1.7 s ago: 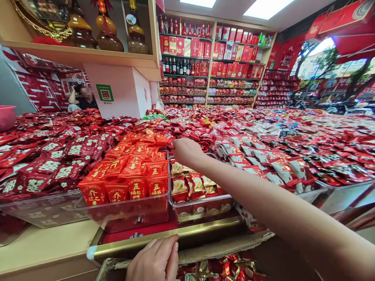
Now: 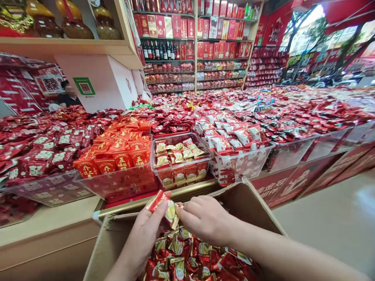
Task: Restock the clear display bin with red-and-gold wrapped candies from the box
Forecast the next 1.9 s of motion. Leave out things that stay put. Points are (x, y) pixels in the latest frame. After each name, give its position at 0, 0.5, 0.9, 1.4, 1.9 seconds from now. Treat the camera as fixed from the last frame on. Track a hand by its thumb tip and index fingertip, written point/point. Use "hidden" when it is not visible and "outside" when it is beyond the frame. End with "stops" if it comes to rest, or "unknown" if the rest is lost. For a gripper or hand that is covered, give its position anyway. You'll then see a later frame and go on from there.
red-and-gold wrapped candy: (165, 208) (176, 218) (179, 216) (185, 210) (187, 202)
left hand: (168, 200)/(172, 192) (174, 203)/(180, 194) (191, 219)/(181, 195) (190, 218)/(186, 198) (177, 216)/(176, 197)
right hand: (185, 220)/(179, 214) (179, 212)/(184, 215) (184, 216)/(188, 217) (189, 196)/(191, 203) (191, 183)/(191, 189)

